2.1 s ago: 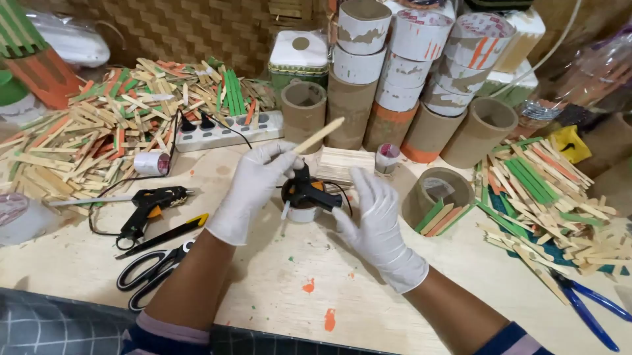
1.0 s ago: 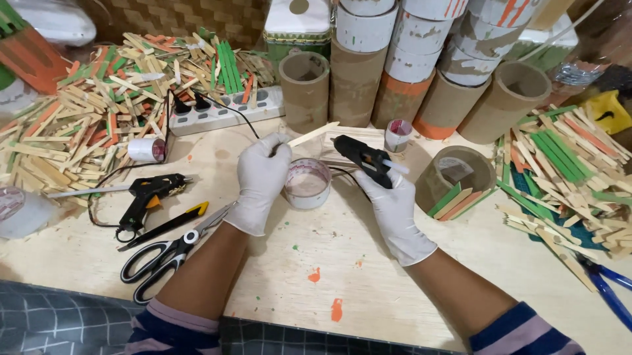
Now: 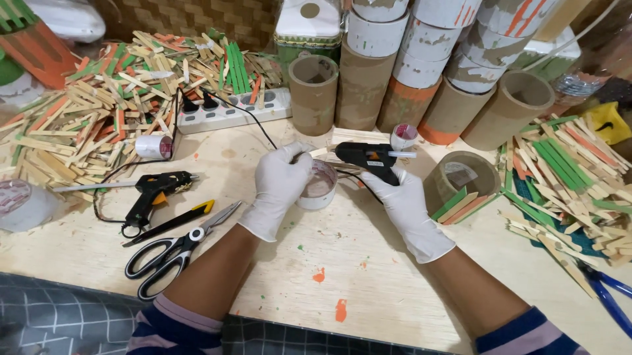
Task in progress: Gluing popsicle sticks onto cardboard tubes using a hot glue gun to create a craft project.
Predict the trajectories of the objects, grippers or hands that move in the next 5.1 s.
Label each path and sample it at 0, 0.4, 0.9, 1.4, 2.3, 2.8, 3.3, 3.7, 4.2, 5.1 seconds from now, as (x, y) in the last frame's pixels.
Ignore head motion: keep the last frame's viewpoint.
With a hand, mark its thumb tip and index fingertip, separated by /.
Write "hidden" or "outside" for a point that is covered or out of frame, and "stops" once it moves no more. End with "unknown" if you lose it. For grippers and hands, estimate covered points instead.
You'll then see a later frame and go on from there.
black hot glue gun: (369, 158) (369, 156) (368, 156) (370, 156) (326, 175) (312, 183) stops
plain pointed popsicle stick: (319, 152) (320, 152) (320, 153) (320, 152) (286, 111) (332, 121) (447, 207) (457, 224) (474, 226) (525, 192)
left hand: (309, 159)/(312, 150) (310, 159)/(312, 151) (311, 159)/(315, 151) (309, 160)/(313, 150) (261, 129)/(264, 119) (302, 130)/(306, 119) (414, 198)/(418, 189) (431, 213)/(429, 213) (454, 223)/(455, 225) (467, 219)/(494, 164)
right hand: (355, 171)/(366, 171) (356, 170)/(368, 171) (355, 172)/(366, 172) (356, 171)/(368, 175) (333, 194)/(339, 161) (357, 207)/(369, 174) (469, 223)/(484, 213) (462, 235)/(472, 237) (489, 226)/(494, 231) (505, 216)/(513, 211)

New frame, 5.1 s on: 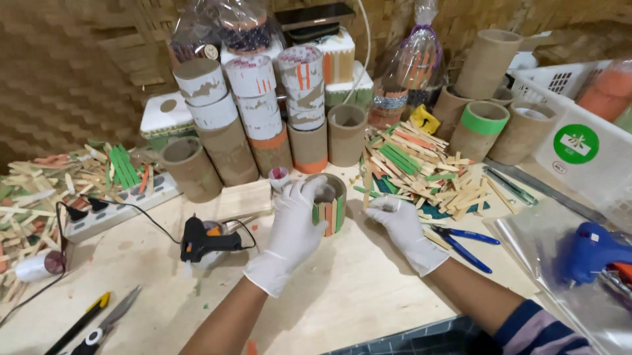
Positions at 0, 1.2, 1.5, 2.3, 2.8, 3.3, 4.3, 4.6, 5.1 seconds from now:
plain pointed popsicle stick: (367, 189) (347, 202) (343, 204) (337, 207) (342, 205) (368, 212) (354, 237) (337, 279) (358, 260)
short cardboard tube with colored sticks: (326, 202) (328, 212) (329, 213) (329, 215) (329, 215) (329, 215) (302, 207) (296, 207) (296, 207)
left hand: (324, 225)/(321, 178) (328, 226)/(319, 204) (327, 227)/(320, 205) (321, 227)/(317, 207) (324, 227)/(316, 205) (320, 226)/(314, 207) (300, 228)/(288, 187) (332, 241)/(327, 227) (354, 270)/(356, 279)
right hand: (362, 212)/(366, 207) (354, 227)/(357, 218) (356, 228)/(356, 219) (356, 229)/(355, 218) (374, 217)/(368, 213) (367, 217)/(370, 209) (376, 225)/(374, 228) (358, 267)/(358, 257) (373, 232)/(361, 233)

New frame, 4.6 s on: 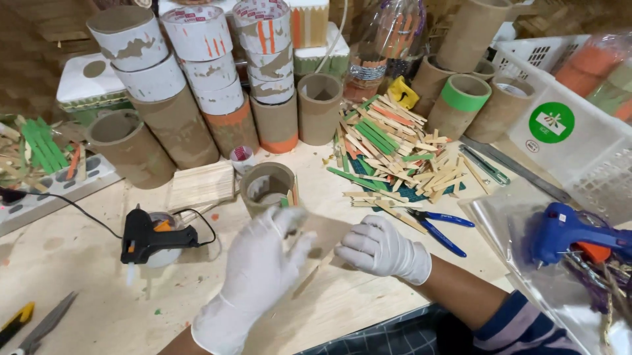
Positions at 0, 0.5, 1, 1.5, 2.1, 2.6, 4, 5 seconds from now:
plain pointed popsicle stick: (316, 273) (339, 250) (332, 236) (330, 233) stops
left hand: (311, 234)/(304, 218) (334, 262)/(336, 271) (329, 258)/(327, 260) (321, 256)/(329, 251) (320, 249)/(326, 250) (319, 251)/(326, 250) (327, 252)/(329, 253) (323, 248)/(330, 245)
right hand: (339, 259)/(338, 248) (354, 219)/(341, 221) (383, 166)/(375, 166) (463, 171)/(462, 169) (502, 187)/(497, 182) (495, 174)/(501, 177) (383, 100)/(390, 104) (397, 109)/(396, 115)

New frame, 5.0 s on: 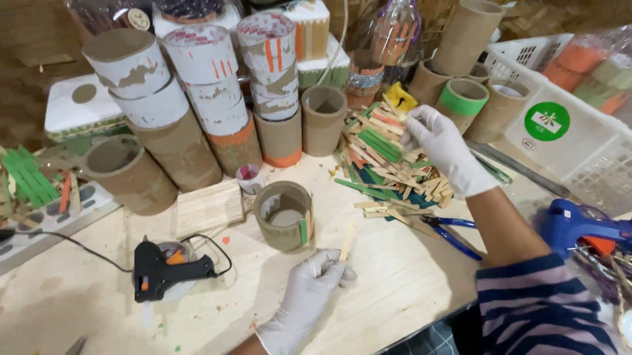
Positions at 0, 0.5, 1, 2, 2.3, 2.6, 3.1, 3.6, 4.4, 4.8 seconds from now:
plain pointed popsicle stick: (347, 246) (343, 233) (346, 234) (346, 234) (346, 240) (349, 240) (351, 243) (350, 240) (346, 235) (347, 235)
plain wooden stick scrap: (406, 138) (354, 253) (352, 255) (350, 251) (350, 245) (351, 245) (354, 246) (366, 232) (355, 234) (341, 242)
right hand: (406, 118)/(406, 125) (365, 249)/(360, 244) (358, 257)/(359, 247) (358, 251)/(355, 249) (360, 247)/(355, 245) (359, 248)/(354, 245) (367, 245)/(361, 246) (374, 235)/(370, 236) (370, 232)/(369, 231) (361, 247)/(362, 236)

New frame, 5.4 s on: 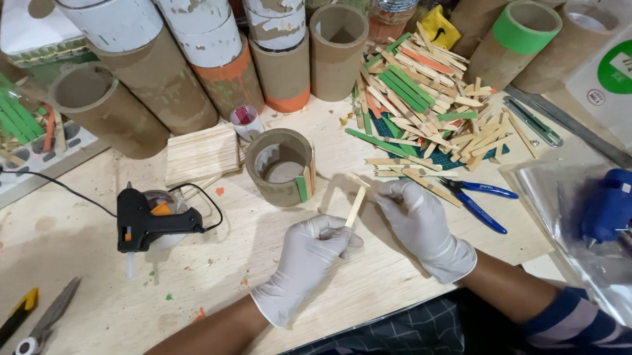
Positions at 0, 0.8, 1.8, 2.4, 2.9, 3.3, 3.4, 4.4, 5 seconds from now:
plain pointed popsicle stick: (354, 208) (352, 208) (351, 206) (351, 201) (356, 195) (355, 199) (355, 201) (364, 217) (364, 212)
plain wooden stick scrap: (365, 184) (352, 203) (350, 206) (365, 189) (415, 147) (474, 50) (469, 43) hidden hidden
left hand: (351, 231)/(353, 232) (349, 230)/(354, 228) (349, 227)/(353, 232) (350, 224)/(356, 225) (341, 223)/(346, 212) (337, 217)/(342, 216) (334, 217)/(342, 219) (338, 224)/(347, 230) (336, 224)/(344, 224)
right hand: (379, 200)/(385, 190) (366, 218)/(381, 212) (361, 223)/(376, 226) (373, 205)/(383, 207) (425, 164)/(428, 152) (496, 65)/(494, 55) (494, 59)/(485, 47) (454, 40)/(439, 32) (432, 45)/(430, 38)

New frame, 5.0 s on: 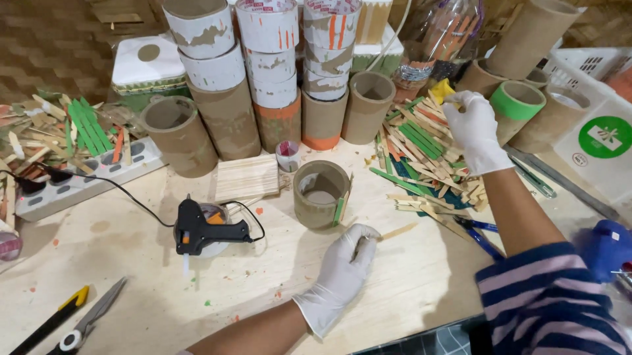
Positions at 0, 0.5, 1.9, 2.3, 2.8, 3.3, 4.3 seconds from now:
black hot glue gun: (201, 230) (201, 230) (204, 221) (260, 195) (276, 184) (272, 184) (272, 188)
plain pointed popsicle stick: (396, 233) (392, 231) (108, 161) (179, 152) (220, 176) (220, 179) (224, 180)
left hand: (371, 242)/(378, 242) (377, 237)/(381, 246) (133, 189)/(144, 181) (188, 190)/(185, 184) (211, 212)/(209, 202) (209, 215)/(210, 209) (209, 217)/(211, 206)
right hand: (449, 105)/(447, 100) (409, 221)/(407, 226) (218, 251)/(215, 203) (254, 219)/(258, 200) (274, 208)/(278, 228) (270, 208)/(279, 225) (263, 210)/(273, 228)

